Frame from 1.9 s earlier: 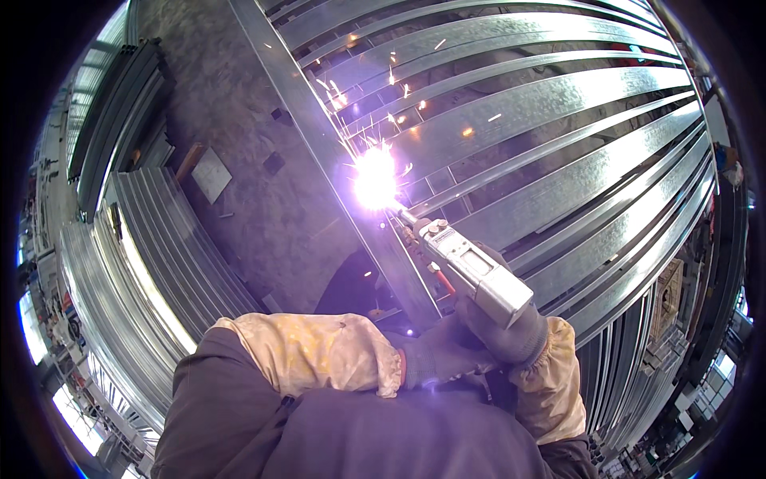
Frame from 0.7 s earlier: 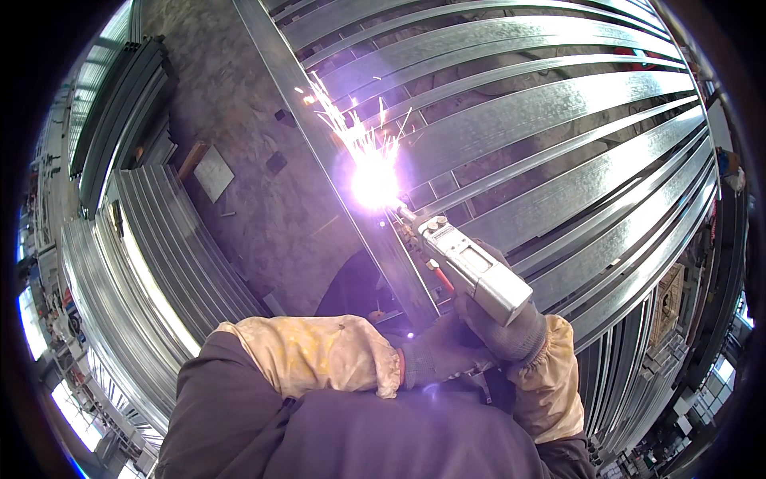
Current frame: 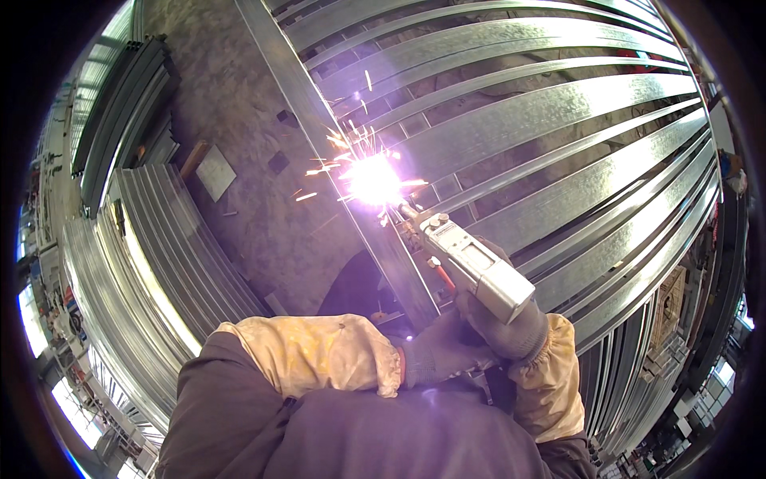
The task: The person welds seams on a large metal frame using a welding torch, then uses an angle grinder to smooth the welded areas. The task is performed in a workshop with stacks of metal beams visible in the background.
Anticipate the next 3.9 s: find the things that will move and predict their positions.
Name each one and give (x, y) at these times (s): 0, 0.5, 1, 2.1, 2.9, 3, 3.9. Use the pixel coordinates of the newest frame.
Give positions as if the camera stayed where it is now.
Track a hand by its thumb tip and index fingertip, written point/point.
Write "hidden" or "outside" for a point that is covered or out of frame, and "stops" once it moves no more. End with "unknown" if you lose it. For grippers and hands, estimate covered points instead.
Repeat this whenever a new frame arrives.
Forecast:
white welding gun with cable: (476, 265) (476, 260) (475, 258) (473, 249) (469, 241) (468, 240) (465, 234)
left hand: (498, 357)/(502, 336) (500, 347)/(496, 335) (498, 353)/(502, 327) (499, 343)/(500, 317) (497, 333)/(497, 304) stops
right hand: (463, 297)/(457, 261) (466, 289)/(464, 243) (463, 287)/(462, 239) (457, 275)/(453, 238) (455, 272)/(450, 233) (455, 271)/(451, 231) (453, 269)/(447, 227)

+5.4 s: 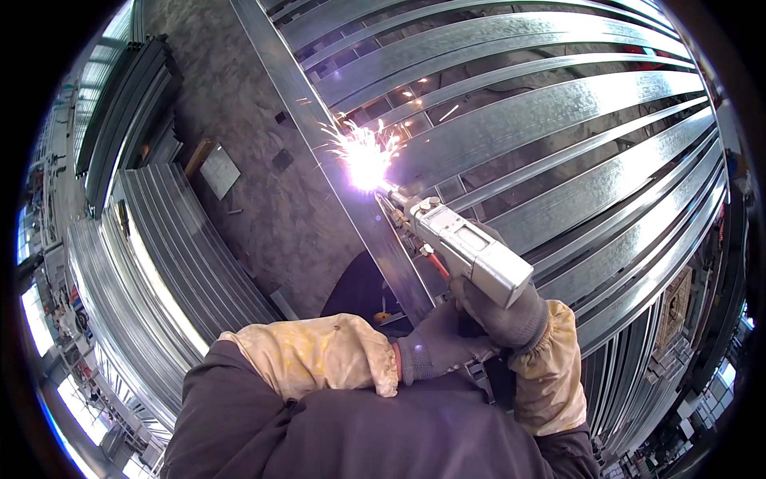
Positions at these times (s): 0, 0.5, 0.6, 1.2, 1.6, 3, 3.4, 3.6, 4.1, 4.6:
white welding gun with cable: (473, 249) (473, 254) (473, 254) (476, 262) (478, 267) (480, 278) (480, 280) (480, 282) (481, 285) (482, 289)
left hand: (495, 352)/(495, 323) (500, 348)/(499, 323) (501, 349)/(500, 322) (498, 358)/(500, 328) (497, 361)/(501, 333) (497, 367)/(499, 342) (499, 368)/(500, 343) (500, 368)/(500, 342) (497, 371)/(495, 358) (497, 371)/(498, 351)
right hand: (459, 280)/(450, 245) (459, 290)/(450, 258) (460, 291)/(451, 258) (464, 300)/(454, 264) (463, 303)/(460, 261) (467, 311)/(463, 268) (468, 312)/(462, 272) (468, 315)/(465, 271) (469, 315)/(464, 278) (471, 324)/(463, 284)

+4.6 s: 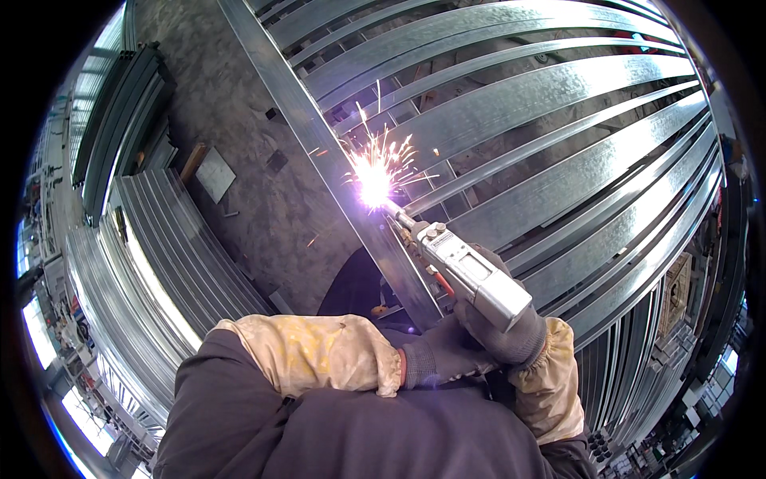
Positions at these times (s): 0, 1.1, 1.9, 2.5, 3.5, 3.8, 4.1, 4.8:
white welding gun with cable: (475, 273) (524, 278) (710, 336) (505, 263) (501, 260) (503, 262) (500, 264) (501, 271)
left hand: (496, 359)/(496, 338) (517, 376)/(524, 346) (327, 167)/(314, 154) (320, 157)/(299, 158) (300, 172)/(292, 164) (318, 157)/(313, 154) (305, 160)/(309, 148) (323, 150)/(303, 148)
right hand: (465, 308)/(455, 267) (511, 325)/(521, 268) (667, 362)/(686, 339) (509, 293)/(494, 262) (502, 287)/(488, 264) (501, 291)/(490, 262) (501, 293)/(489, 265) (501, 300)/(489, 271)

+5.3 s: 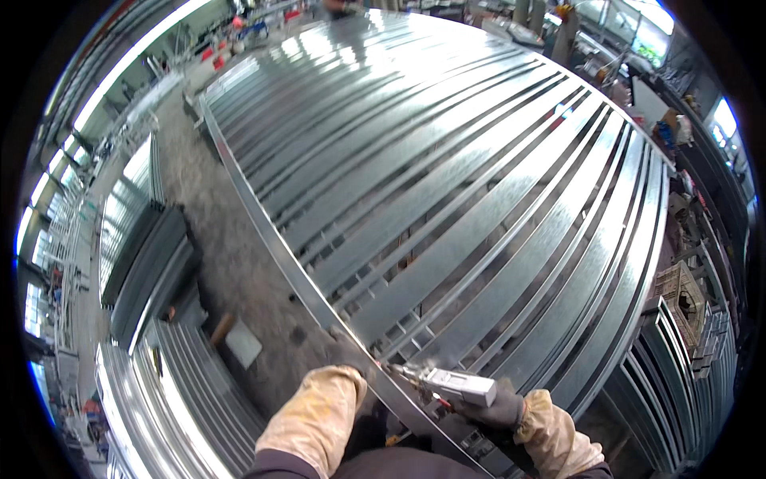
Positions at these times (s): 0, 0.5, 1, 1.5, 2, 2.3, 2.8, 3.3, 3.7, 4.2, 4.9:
white welding gun with cable: (456, 386) outside hidden hidden hidden hidden (500, 379) (478, 368) (470, 368) stops
left hand: (336, 323)/(330, 321) (341, 308)/(329, 306) (341, 296)/(329, 293) outside unknown
right hand: (458, 410)/(449, 382) outside unknown

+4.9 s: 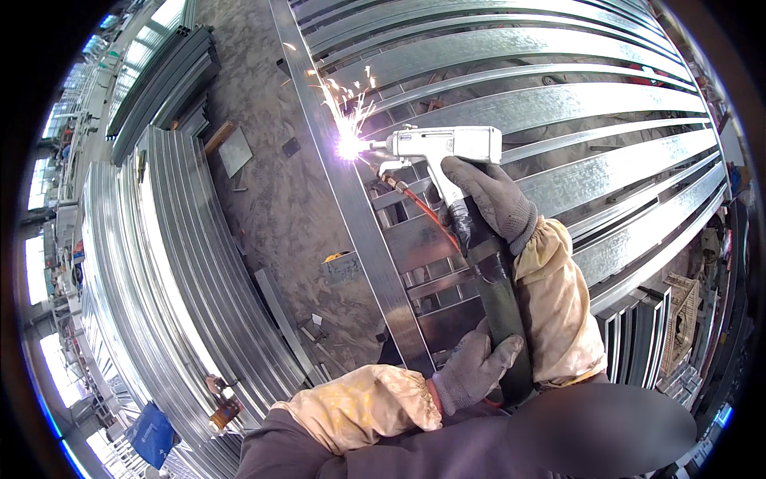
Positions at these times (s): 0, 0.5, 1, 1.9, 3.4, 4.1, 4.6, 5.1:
white welding gun with cable: (443, 157) (445, 160) (446, 164) (450, 173) (454, 189) (457, 195) (466, 210) (479, 225)
left hand: (517, 337)/(515, 339) (519, 342)/(516, 343) (520, 344)/(516, 347) (520, 353)/(517, 355) (521, 366)/(516, 370) (522, 372)/(515, 375) (527, 384)/(520, 386) (525, 373)/(524, 365)
right hand: (454, 162)/(441, 168) (454, 163)/(442, 165) (452, 175)/(439, 173) (454, 186)/(441, 186) (459, 201)/(444, 201) (463, 207)/(450, 207) (472, 220)/(460, 210) (490, 244)/(475, 234)

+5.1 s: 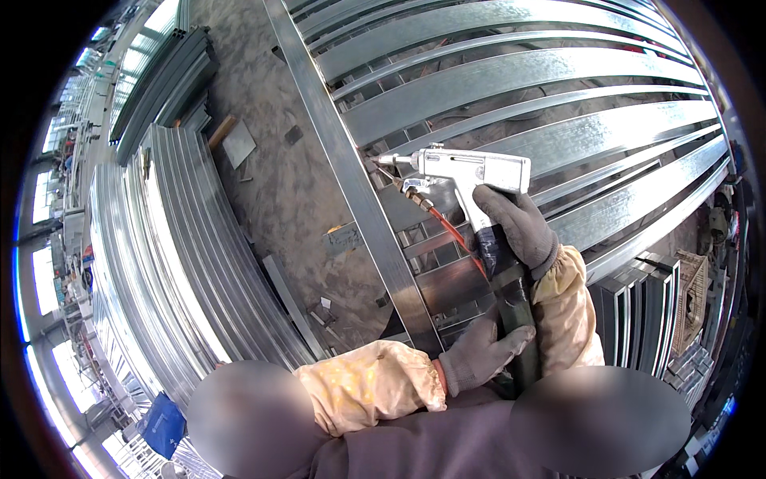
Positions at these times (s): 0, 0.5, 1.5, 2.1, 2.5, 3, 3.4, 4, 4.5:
white welding gun with cable: (470, 178) (462, 179) (464, 181) (464, 183) (464, 185) (465, 189) (464, 193) (473, 191) (460, 180)
left hand: (530, 332)/(528, 325) (527, 326)/(524, 326) (528, 331)/(523, 319) (531, 333)/(521, 330) (530, 334)/(522, 333) (529, 337)/(522, 344) (529, 339)/(523, 346) (534, 342)/(527, 344) (526, 331)/(522, 333)
right hand: (482, 193)/(468, 188) (472, 191)/(463, 183) (471, 194)/(461, 190) (470, 196)/(460, 192) (471, 198)/(461, 196) (471, 211)/(465, 199) (471, 205)/(461, 200) (480, 207)/(472, 199) (466, 198)/(458, 190)

